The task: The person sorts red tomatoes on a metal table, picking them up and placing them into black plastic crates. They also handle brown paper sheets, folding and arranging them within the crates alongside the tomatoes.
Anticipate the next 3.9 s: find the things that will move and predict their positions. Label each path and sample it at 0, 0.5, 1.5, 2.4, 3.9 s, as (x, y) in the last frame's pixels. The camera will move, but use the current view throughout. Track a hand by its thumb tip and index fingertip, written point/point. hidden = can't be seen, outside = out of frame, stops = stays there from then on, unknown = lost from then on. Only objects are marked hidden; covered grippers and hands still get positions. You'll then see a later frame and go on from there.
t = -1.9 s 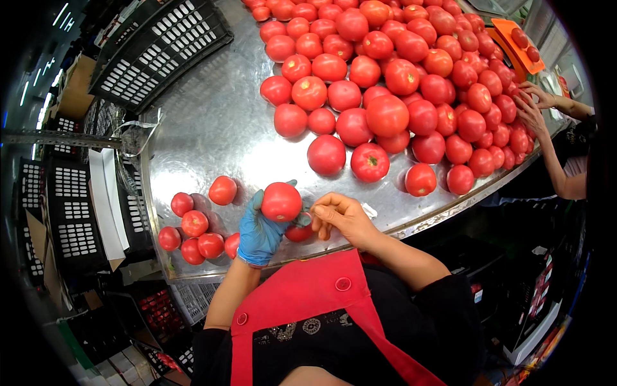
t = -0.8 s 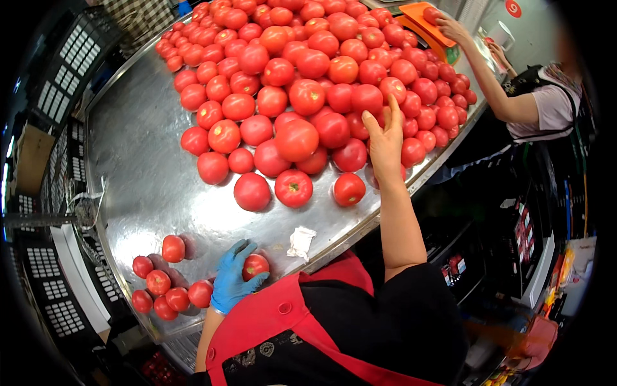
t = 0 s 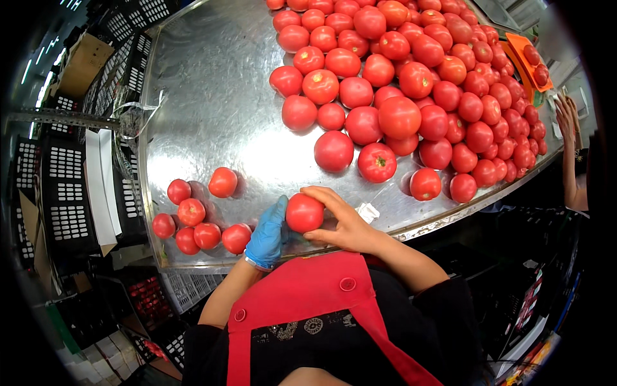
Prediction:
red tomato: (305, 212) (325, 194) (311, 209) (528, 129) hidden
orange-red tomato: (223, 182) (228, 181) (297, 245) (295, 213) (326, 192)
left hand: (285, 200)/(302, 201) (239, 186)/(232, 165) (303, 203)/(319, 199) (280, 187)/(306, 192) (300, 212)/(304, 187)
right hand: (309, 234)/(307, 187) (334, 194)/(324, 185) (317, 239)/(314, 186) (535, 127)/(537, 136) (351, 173)/(315, 194)

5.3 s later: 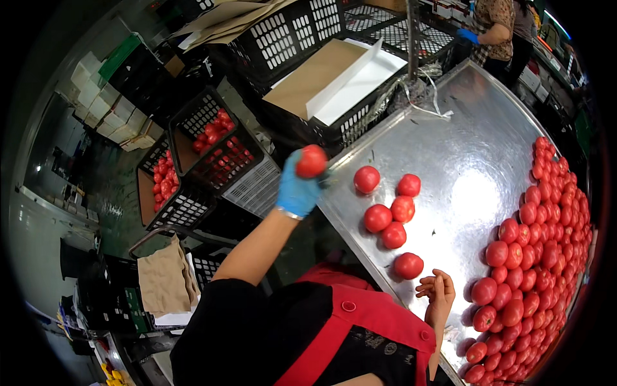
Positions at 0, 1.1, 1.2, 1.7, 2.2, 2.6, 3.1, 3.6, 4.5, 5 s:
orange-red tomato: (310, 161) (186, 143) hidden hidden hidden hidden hidden hidden hidden hidden
red tomato: (408, 265) (408, 265) (408, 265) (412, 263) (416, 253) (427, 252) (431, 264) (426, 291) (407, 298) (407, 306)
red tomato: (377, 218) (377, 218) (377, 218) (377, 218) (377, 218) (377, 218) (395, 232) (415, 247) (420, 272) (423, 277)
left hand: (297, 152)/(317, 154) (174, 141)/(178, 138) (201, 124)/(201, 118) (383, 248)/(409, 234) (410, 260)/(423, 237) (412, 236)/(409, 255) (380, 247)/(405, 232) (417, 250)/(425, 234) (423, 258)/(418, 259) (430, 259)/(422, 260)
right hand: (440, 277)/(433, 272) (431, 260)/(433, 256) (428, 271)/(434, 267) (396, 267)/(427, 256) (420, 270)/(416, 258) (426, 265)/(438, 247) (445, 273)/(427, 255) (442, 286)/(432, 278) (411, 288)/(426, 268) (437, 286)/(411, 276)

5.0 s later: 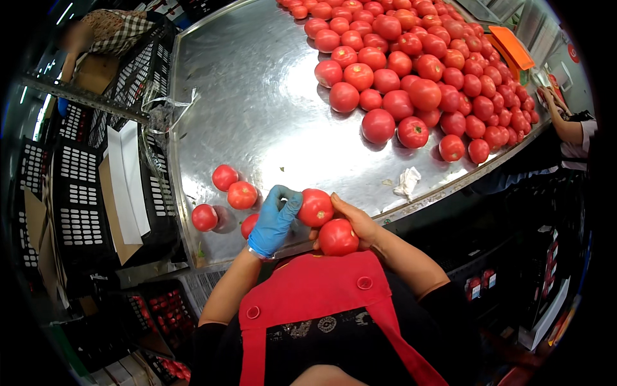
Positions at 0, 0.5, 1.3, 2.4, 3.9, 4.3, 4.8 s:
red tomato: (338, 237) (331, 236) (525, 112) hidden hidden hidden hidden
red tomato: (314, 207) (304, 207) (542, 104) hidden hidden hidden hidden
red tomato: (253, 227) (253, 227) (253, 227) (256, 228) (283, 212) (242, 224) (130, 310)
left hand: (294, 195)/(299, 199) (302, 196)/(305, 184) (316, 170)/(322, 167) (262, 241)/(233, 229) (277, 225)/(274, 195) (234, 232)/(237, 201) (132, 311)/(137, 300)
right hand: (335, 192)/(311, 216) (321, 199)/(302, 215) (542, 105)/(538, 105) (483, 63)/(477, 55) (283, 234)/(292, 188) (254, 245)/(248, 201) (275, 235)/(270, 231)

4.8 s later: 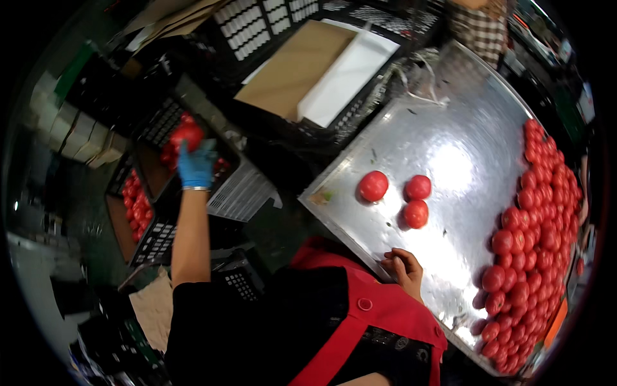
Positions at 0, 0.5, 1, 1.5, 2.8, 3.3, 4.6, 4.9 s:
lobed orange-red tomato: (415, 213) (415, 213) (415, 236) (423, 258) (430, 253) (430, 252) (431, 224) (436, 224)
red tomato: (418, 187) (418, 187) (418, 187) (418, 187) (416, 222) (403, 238) (410, 244) (413, 247)
left hand: (186, 139)/(201, 137) (392, 208)/(404, 177) (416, 241)/(419, 222) (422, 241)/(409, 250) (429, 199)/(427, 221) (420, 218)/(416, 232) (428, 220)/(424, 227) (430, 216)/(431, 223)
right hand: (395, 260)/(392, 252) (407, 264)/(406, 255) (402, 259)/(428, 246) (403, 261)/(439, 252) (443, 263)/(438, 245) (444, 261)/(429, 244) (401, 263)/(436, 239) (403, 262)/(431, 242)

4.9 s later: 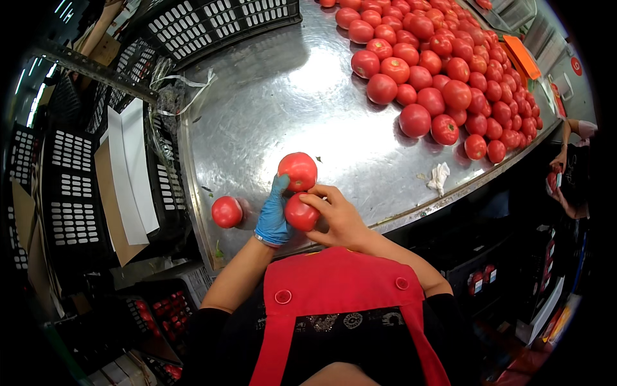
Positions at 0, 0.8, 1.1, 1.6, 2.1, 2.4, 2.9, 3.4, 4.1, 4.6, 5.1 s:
lobed orange-red tomato: (297, 171) (308, 195) (306, 195) (323, 198) (309, 204) (307, 207) (306, 204) (285, 211) (221, 262) (248, 224) (265, 221)
red tomato: (302, 211) (294, 230) (292, 230) (290, 227) (298, 239) (293, 240) (291, 239) (280, 249) (241, 288) (259, 258) (270, 255)
red tomato: (227, 211) (227, 211) (227, 211) (227, 211) (227, 211) (227, 211) (227, 211) (227, 211) (236, 215) (283, 219) (313, 204)
left hand: (282, 176)/(298, 172) (292, 199)/(309, 193) (292, 206)/(295, 180) (293, 210)/(295, 189) (299, 207)/(311, 195) (291, 206)/(306, 194) (290, 208)/(302, 186) (270, 223)/(286, 197) (209, 275)/(225, 251) (231, 232)/(259, 220) (247, 226)/(280, 222)
right hand: (310, 229)/(302, 197) (311, 221)/(314, 172) (311, 222)/(315, 172) (325, 208)/(321, 174) (309, 228)/(312, 180) (309, 229)/(307, 183) (309, 225)/(304, 190) (293, 212)/(284, 191) (246, 233)/(230, 194) (285, 245)/(280, 198) (331, 182)/(300, 206)

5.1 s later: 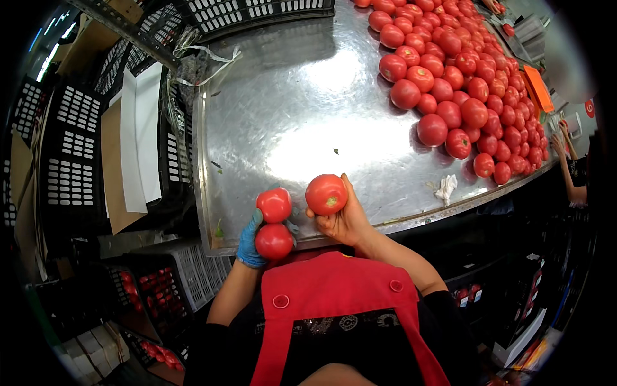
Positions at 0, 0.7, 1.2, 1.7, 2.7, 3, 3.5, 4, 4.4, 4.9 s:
lobed orange-red tomato: (274, 206) (269, 198) (267, 196) (265, 195) (335, 190) (336, 199) (289, 251) (203, 338) (197, 353) (185, 342)
red tomato: (274, 241) (270, 234) (270, 232) (270, 232) (343, 230) (348, 238) (317, 276) (228, 345) (219, 357) (222, 352)
red tomato: (326, 194) (306, 194) (299, 197) (295, 211) (396, 192) (401, 190) (368, 209) (231, 289) (123, 322) (134, 327)
left hand: (255, 208)/(288, 209) (248, 200)/(280, 194) (248, 200)/(278, 191) (249, 198)/(274, 189) (326, 198)/(332, 176) (330, 207)/(335, 188) (282, 267)/(296, 239) (205, 349)/(202, 329) (200, 364)/(196, 345) (193, 352)/(199, 332)
right hand: (345, 176)/(312, 195) (317, 192)/(307, 181) (294, 220)/(307, 175) (305, 223)/(304, 193) (396, 206)/(386, 172) (401, 199)/(392, 169) (374, 196)/(348, 183) (218, 277)/(226, 280) (143, 323)/(143, 317) (185, 348)/(180, 338)

